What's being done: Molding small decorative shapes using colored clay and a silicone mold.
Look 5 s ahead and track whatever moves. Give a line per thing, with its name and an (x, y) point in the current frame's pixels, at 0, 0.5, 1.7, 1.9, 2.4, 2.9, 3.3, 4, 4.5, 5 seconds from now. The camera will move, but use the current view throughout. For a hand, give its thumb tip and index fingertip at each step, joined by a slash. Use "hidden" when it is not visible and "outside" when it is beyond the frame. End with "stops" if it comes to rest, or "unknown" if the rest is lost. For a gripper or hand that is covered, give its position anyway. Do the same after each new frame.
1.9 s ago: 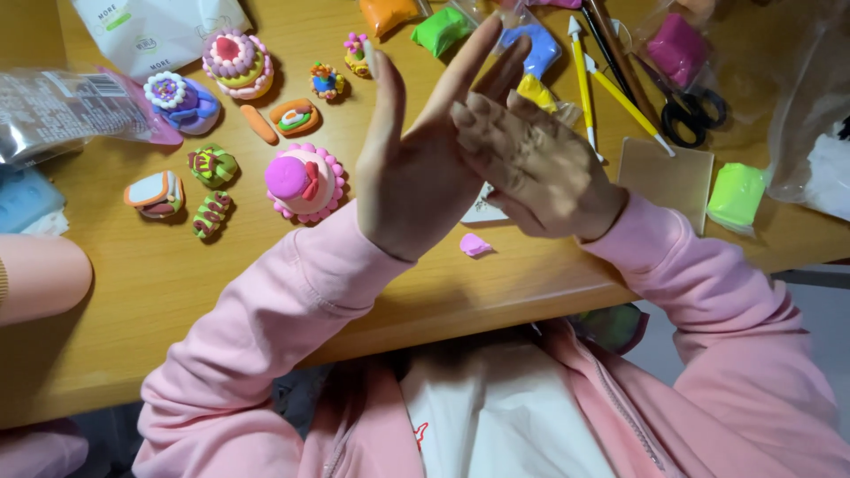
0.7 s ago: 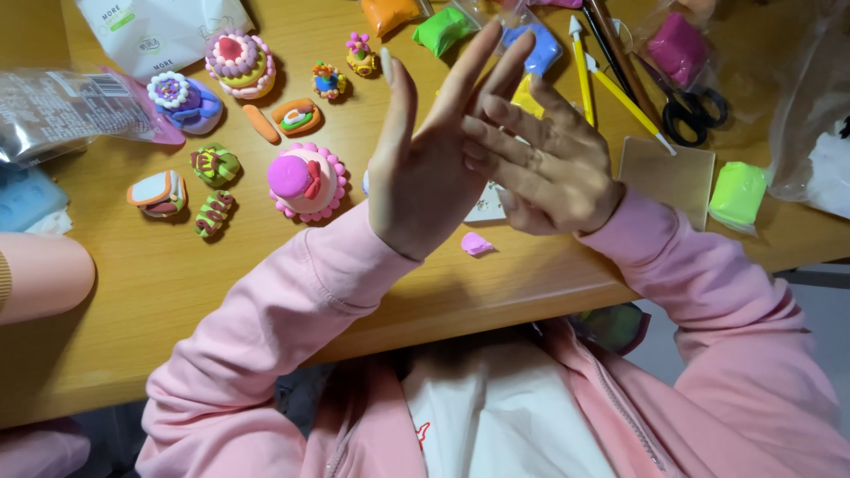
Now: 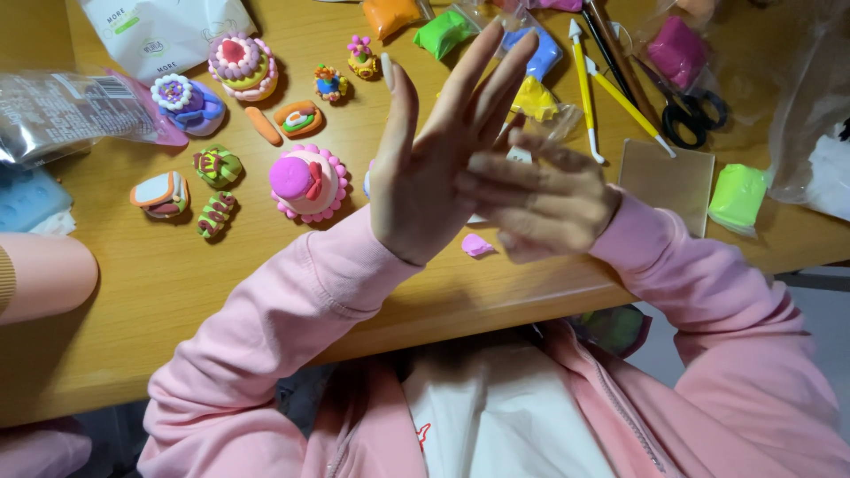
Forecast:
small pink clay piece: hidden (547, 139) hidden hidden hidden (525, 181) stops
left hand: (397, 70)/(508, 28) (409, 173)/(448, 98) (441, 238)/(459, 148) (443, 237)/(461, 148) (451, 230)/(467, 147) (457, 229)/(473, 149) (466, 211)/(482, 158) (473, 211)/(492, 167) stops
right hand: (502, 225)/(463, 192) (543, 135)/(544, 119) (532, 201)/(512, 183) (534, 203)/(513, 188) (534, 205)/(518, 185) (534, 208)/(518, 192) (542, 195)/(518, 178) (543, 191)/(520, 178) (544, 185)/(523, 169) (549, 193)/(524, 179)

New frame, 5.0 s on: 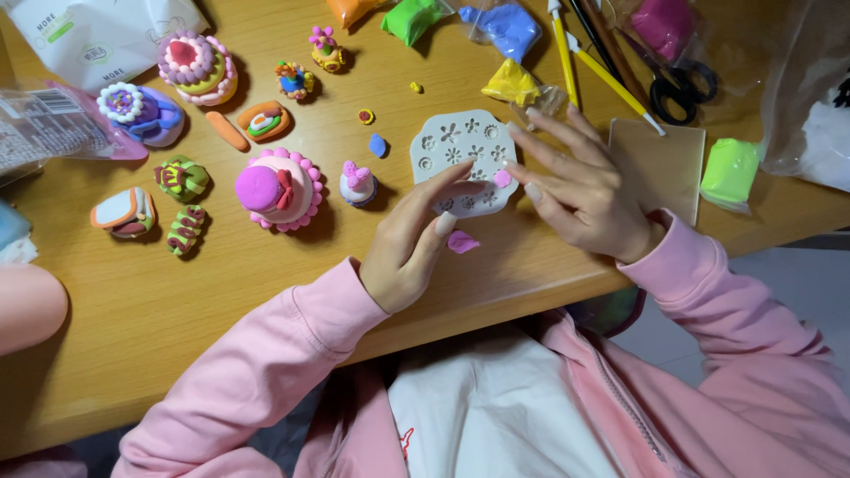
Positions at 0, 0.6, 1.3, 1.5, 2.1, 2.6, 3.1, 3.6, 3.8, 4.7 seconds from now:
left hand: (450, 217)/(466, 166) (446, 219)/(465, 167) (447, 218)/(467, 167) (449, 218)/(469, 167) (447, 217)/(466, 166) (448, 217)/(467, 166) (447, 219)/(467, 168) (451, 220)/(469, 168) (464, 242)/(485, 195) (538, 326)/(535, 311)
right hand: (530, 187)/(504, 173) (516, 203)/(493, 190) (515, 193)/(492, 177) (514, 195)/(487, 176) (523, 187)/(495, 173) (519, 194)/(494, 175) (516, 195)/(489, 181) (525, 189)/(501, 168) (536, 190)/(512, 159) (577, 69)/(591, 66)

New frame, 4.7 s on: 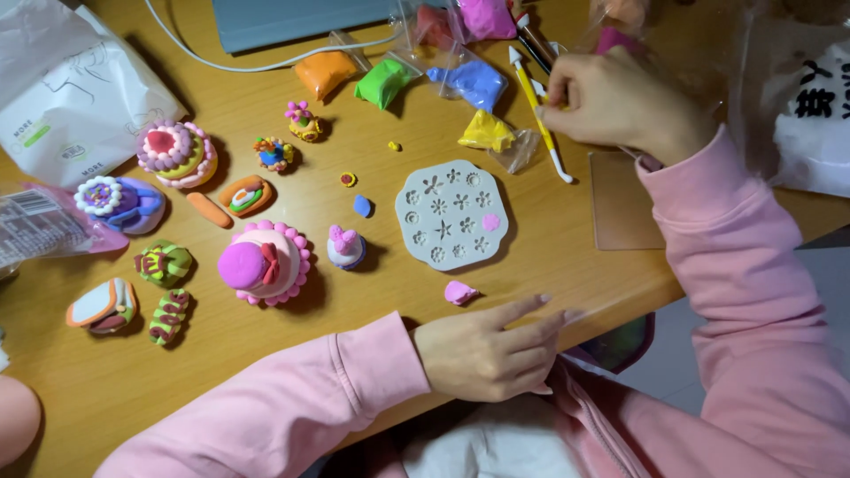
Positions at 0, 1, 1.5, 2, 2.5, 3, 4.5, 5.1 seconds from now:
yellow sculpting tool with cone tip: (539, 114) (570, 68) (529, 164) (534, 146) (529, 140) (524, 134) stops
left hand: (552, 376)/(546, 358) (551, 366)/(548, 343) (547, 356)/(545, 343) (546, 349)/(544, 325) (546, 352)/(544, 326) (548, 356)/(544, 329) (549, 360)/(546, 329) (550, 364)/(548, 328)
right hand: (547, 111)/(559, 106) (575, 51)/(546, 49) (505, 179)/(494, 195) (494, 174)/(498, 202) (490, 171)/(494, 201) (489, 164)/(496, 197) (489, 160)/(497, 195) (490, 152)/(499, 192)

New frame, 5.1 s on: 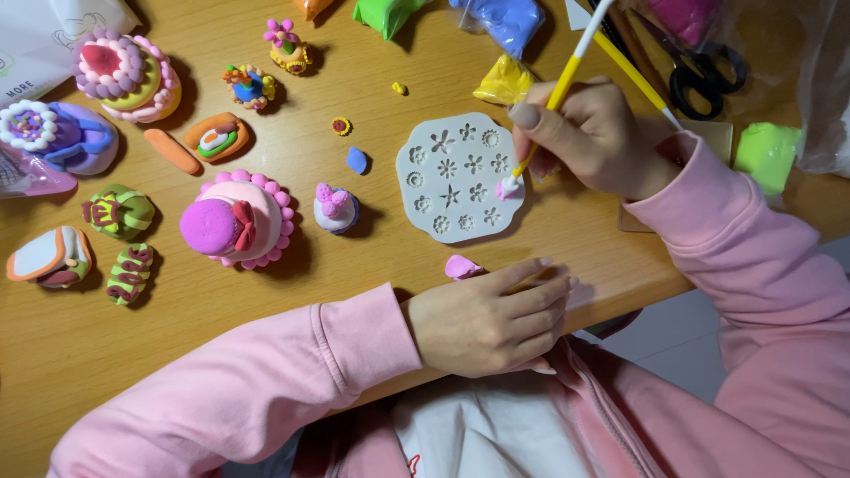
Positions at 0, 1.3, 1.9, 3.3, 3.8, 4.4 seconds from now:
right hand: (520, 110)/(523, 159) (516, 102)/(527, 153) (524, 92)/(533, 143) (518, 104)/(525, 155) (530, 94)/(534, 147) (531, 96)/(532, 144)

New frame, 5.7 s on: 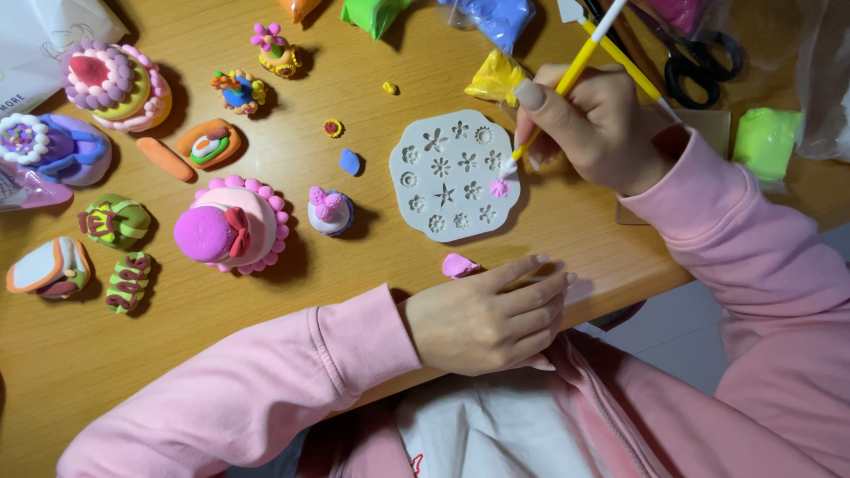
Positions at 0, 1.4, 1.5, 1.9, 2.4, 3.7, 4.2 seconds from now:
yellow sculpting tool with cone tip: (567, 78) (561, 80) (565, 81) (567, 81) (566, 80) (592, 55) (594, 57)
left hand: (557, 356)/(559, 315) (556, 355)/(560, 313) (557, 354)/(560, 313) (558, 355)/(561, 313) (557, 359)/(559, 316) (534, 263)/(484, 237) (531, 256)/(484, 231)
right hand: (522, 95)/(522, 140) (514, 102)/(518, 149) (516, 102)/(517, 148) (516, 103)/(516, 149) (517, 102)/(519, 151) (596, 0)/(570, 75) outside/(571, 72)

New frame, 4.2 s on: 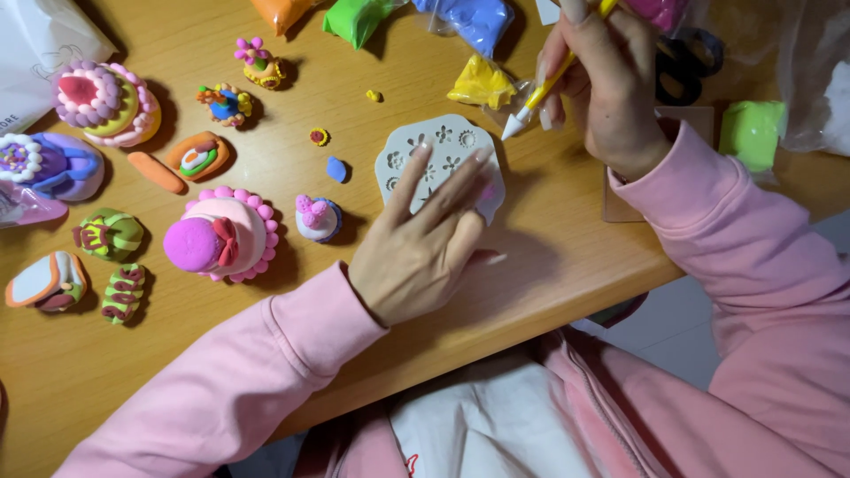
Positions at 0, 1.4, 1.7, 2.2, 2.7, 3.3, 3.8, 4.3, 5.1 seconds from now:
yellow sculpting tool with cone tip: (568, 58) (575, 56) (659, 3) (554, 92) stops
yellow sculpting tool with flat triangular blade: (547, 11) (547, 11) (547, 11) (547, 11) (610, 59) (562, 150) (562, 165) (553, 198) (554, 209)
left hand: (513, 257)/(467, 233) (502, 259)/(462, 244) (504, 258)/(463, 242) (503, 266)/(470, 243) (513, 290)/(474, 256) (523, 330)/(524, 253) stops
right hand: (567, 2)/(547, 74) (580, 0)/(558, 72) outside (576, 38)/(609, 56) (608, 69)/(608, 35) (562, 149)/(568, 136) (560, 163)/(547, 150) (550, 187)/(561, 193) (552, 203)/(546, 189)

